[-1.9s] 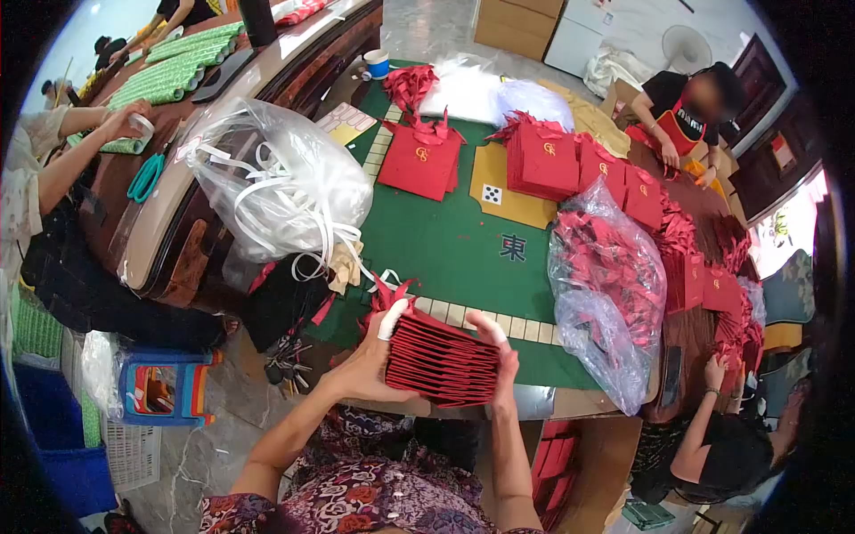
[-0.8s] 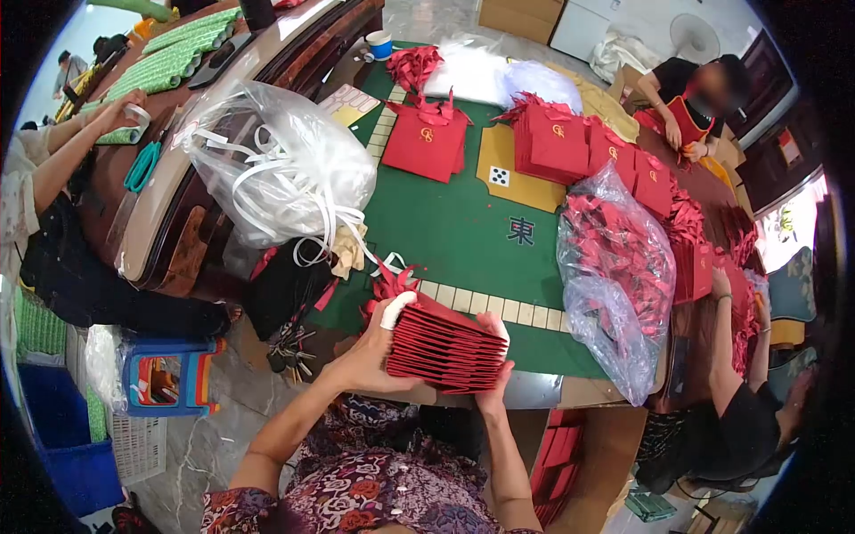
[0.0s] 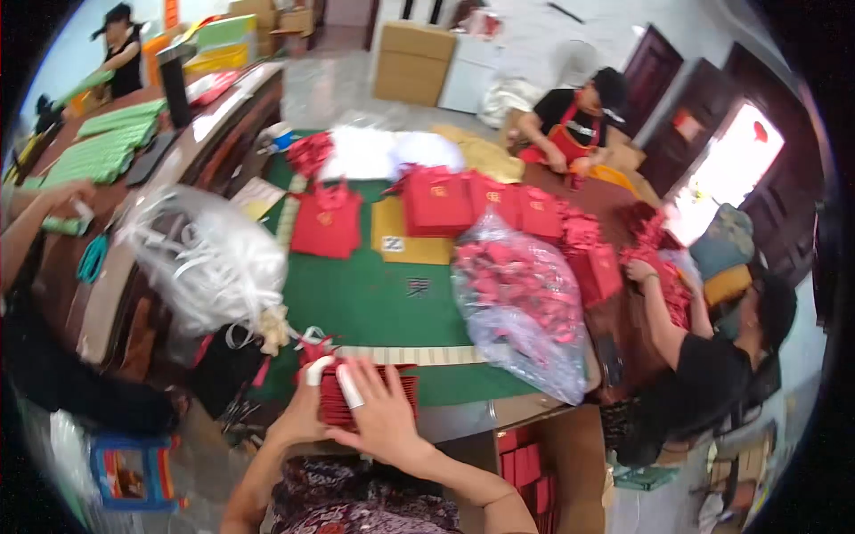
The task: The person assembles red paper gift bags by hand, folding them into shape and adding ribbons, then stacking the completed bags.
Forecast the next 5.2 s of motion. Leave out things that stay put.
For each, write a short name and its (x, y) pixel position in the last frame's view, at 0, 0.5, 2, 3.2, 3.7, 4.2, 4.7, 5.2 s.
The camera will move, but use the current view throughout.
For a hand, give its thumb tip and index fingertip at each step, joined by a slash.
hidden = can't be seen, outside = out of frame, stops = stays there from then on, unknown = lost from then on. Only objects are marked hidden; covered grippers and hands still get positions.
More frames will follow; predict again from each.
thick stack of red gift bags: (350, 392) (348, 391) (390, 406) (411, 442) (403, 450) (414, 446) (406, 459) (413, 455)
left hand: (353, 429)/(329, 357) (350, 429)/(329, 361) (321, 441)/(301, 418) (372, 420)/(366, 412) (347, 386)/(349, 378) (356, 438)/(349, 428) (347, 396)/(345, 387) (366, 439)/(370, 431)
right hand: (329, 432)/(346, 367) (335, 428)/(354, 360) (398, 390)/(406, 379) (438, 433)/(440, 416) (435, 444)/(432, 425) (442, 437)/(442, 420) (435, 451)/(437, 433) (435, 449)/(437, 427)

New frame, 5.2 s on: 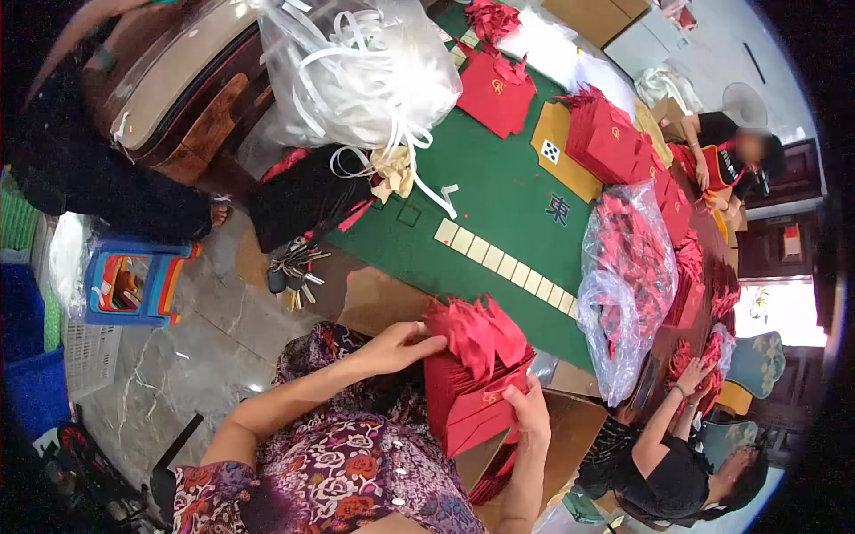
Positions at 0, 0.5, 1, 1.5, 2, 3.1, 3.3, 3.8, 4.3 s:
thick stack of red gift bags: (477, 384) (493, 387) (486, 393) (490, 388) (485, 380) (460, 359) stops
left hand: (442, 347)/(446, 338) (461, 327)/(456, 308) (440, 326)/(442, 317) (443, 367)/(443, 338) (467, 377)/(473, 324) (454, 328)/(449, 311) (453, 327)/(443, 304) (460, 353)/(449, 303) (470, 337)/(456, 301)
right hand: (501, 388)/(508, 363) (529, 383)/(523, 367) (513, 394)/(517, 370) (512, 391)/(517, 364) (502, 382)/(512, 355) (480, 361)/(493, 347) (480, 363)/(493, 341) (496, 345)/(504, 325) (498, 337)/(502, 327)

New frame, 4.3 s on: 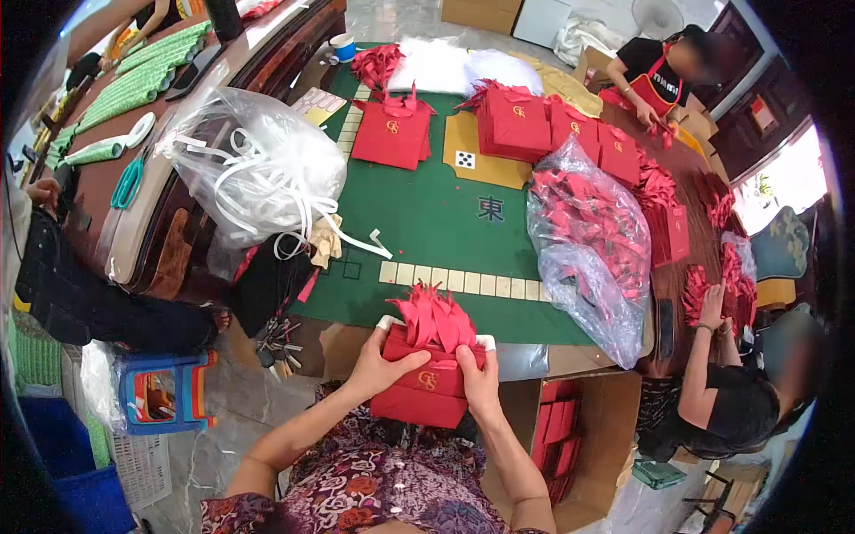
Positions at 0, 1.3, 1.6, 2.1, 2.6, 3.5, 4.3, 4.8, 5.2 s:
thick stack of red gift bags: (427, 375) (438, 359) (436, 344) (439, 334) (446, 337) (467, 321) (409, 285) (392, 304) (389, 309)
left hand: (425, 354)/(408, 327) (428, 368)/(422, 341) (426, 348)/(422, 321) (427, 338)/(422, 317) (432, 318)/(431, 305) (459, 302)/(455, 275) (386, 291)/(389, 274) (368, 314)/(379, 288) (366, 318)/(379, 292)
right hand: (459, 346)/(463, 336) (471, 315)/(473, 321) (480, 303)/(468, 305) (455, 343)/(468, 328) (461, 349)/(474, 332) (496, 288)/(496, 283) (457, 171)/(451, 194) (397, 139)/(431, 133) (396, 125)/(419, 115)

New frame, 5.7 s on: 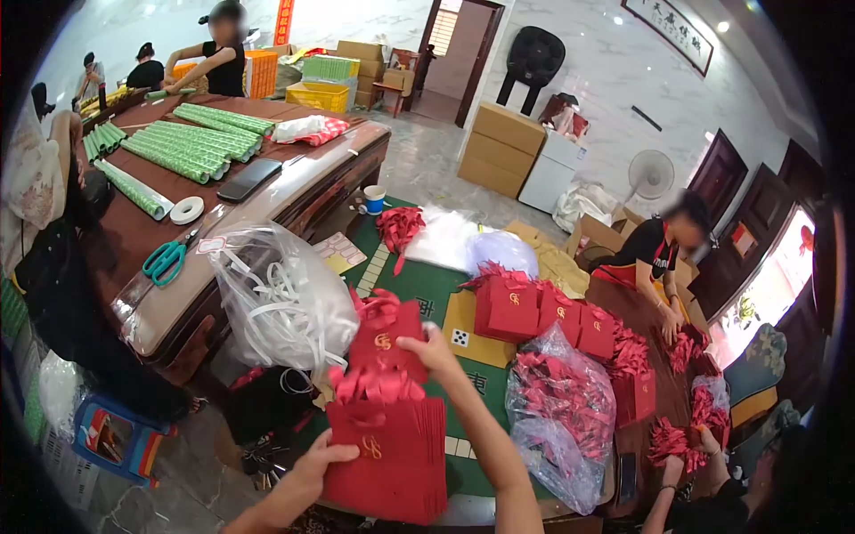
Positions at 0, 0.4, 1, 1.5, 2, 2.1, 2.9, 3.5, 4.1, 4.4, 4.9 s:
thick stack of red gift bags: (386, 451) (419, 318) (438, 293) (448, 297) stops
thin stack of red gift bags: (387, 342) (377, 403) (377, 403) (377, 403) (377, 403) (377, 403) (383, 398) (394, 454) (411, 463) (415, 460) (421, 464)
left hand: (356, 450)/(365, 427) (400, 316)/(407, 313) (434, 285)/(436, 282) (446, 285)/(444, 285) (446, 280)/(433, 280) (448, 275)/(429, 274) (372, 429)/(342, 404) (368, 457)/(342, 431) (392, 444)/(398, 419) (396, 440)/(402, 416) (404, 469)/(396, 442)
right hand: (397, 338)/(407, 327) (430, 400)/(446, 381) (464, 424)/(470, 411) (460, 424)/(470, 409) (460, 427)/(469, 409) (460, 427)/(468, 409) (400, 412)/(425, 396) (399, 487)/(414, 460) (405, 487)/(438, 465) (409, 484)/(433, 466) (425, 480)/(435, 466)

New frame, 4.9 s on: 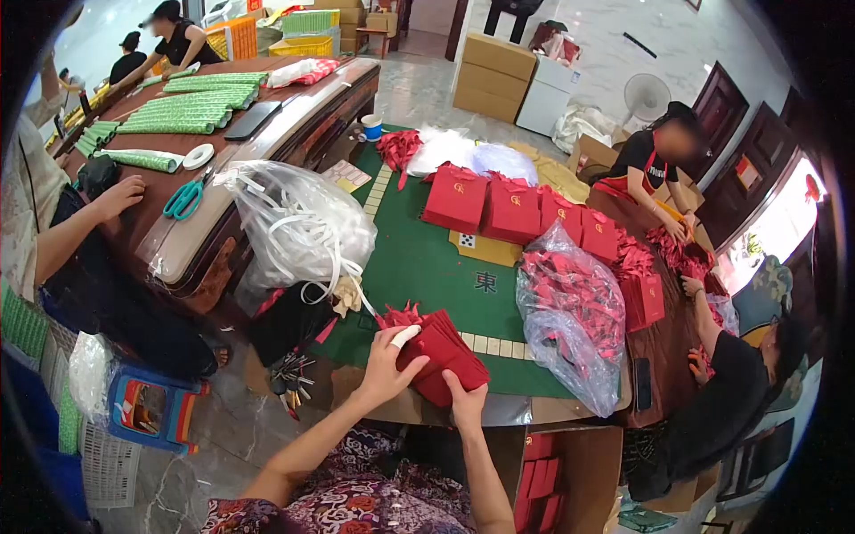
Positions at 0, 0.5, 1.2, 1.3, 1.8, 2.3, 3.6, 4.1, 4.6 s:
thin stack of red gift bags: (441, 356) (434, 359) (431, 358) (430, 359) (437, 355) (452, 312) (488, 265) (497, 266) (497, 266)
left hand: (424, 358)/(414, 330) (416, 365)/(402, 344) (409, 361)/(401, 346) (409, 359)/(401, 343) (432, 361)/(424, 318) (424, 304)/(432, 309) (469, 258)/(465, 247) (434, 340)/(434, 317) (347, 385)/(347, 368)
right hand: (445, 371)/(454, 358) (432, 381)/(448, 363) (431, 382)/(448, 368) (429, 381)/(444, 368) (433, 378)/(446, 366) (446, 340)/(438, 323) (475, 386)/(483, 375) (472, 381)/(475, 371) (355, 308)/(358, 298)

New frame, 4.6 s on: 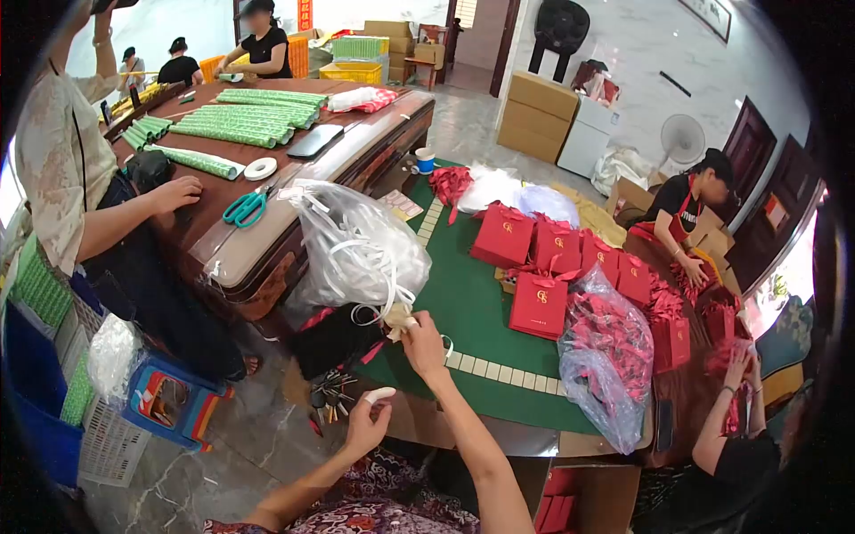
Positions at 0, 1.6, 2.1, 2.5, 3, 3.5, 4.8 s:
crumpled beige tissue: (398, 320) hidden hidden (454, 483) (412, 397) (389, 356) (425, 367)
left hand: (388, 406)/(390, 390) outside outside (446, 489)/(432, 467) (368, 388)/(377, 366) (375, 348)/(381, 336) (385, 362)/(383, 359)
right hand: (403, 334)/(407, 324) outside outside (454, 492)/(405, 470) (420, 390)/(421, 379) (393, 351)/(400, 347) (435, 364)/(437, 353)

